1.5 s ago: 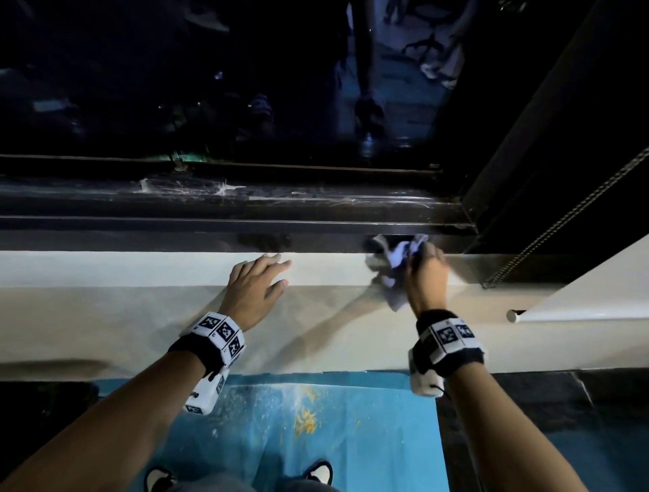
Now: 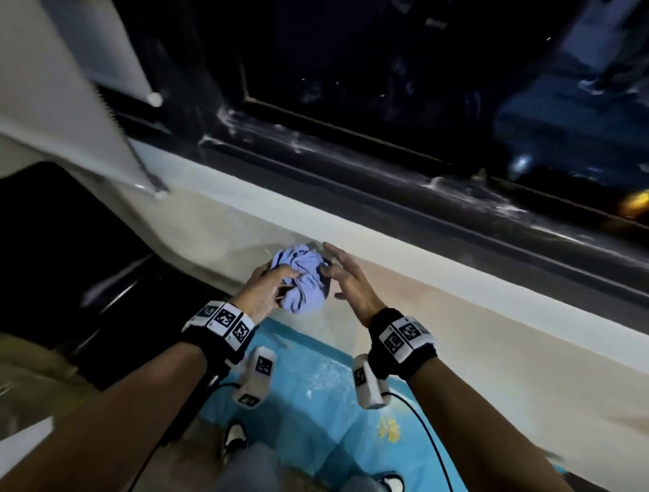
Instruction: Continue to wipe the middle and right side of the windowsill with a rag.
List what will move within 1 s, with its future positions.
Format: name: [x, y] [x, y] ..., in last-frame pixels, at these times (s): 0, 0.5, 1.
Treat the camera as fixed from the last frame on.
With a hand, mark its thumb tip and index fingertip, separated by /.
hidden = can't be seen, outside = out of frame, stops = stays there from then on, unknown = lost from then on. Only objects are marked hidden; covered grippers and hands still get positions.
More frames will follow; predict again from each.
light blue rag: [301, 277] [185, 299] [200, 318]
left hand: [305, 274]/[305, 274] [183, 293]/[175, 294] [196, 316]/[192, 316]
right hand: [321, 270]/[321, 246] [193, 304]/[198, 297] [211, 324]/[214, 310]

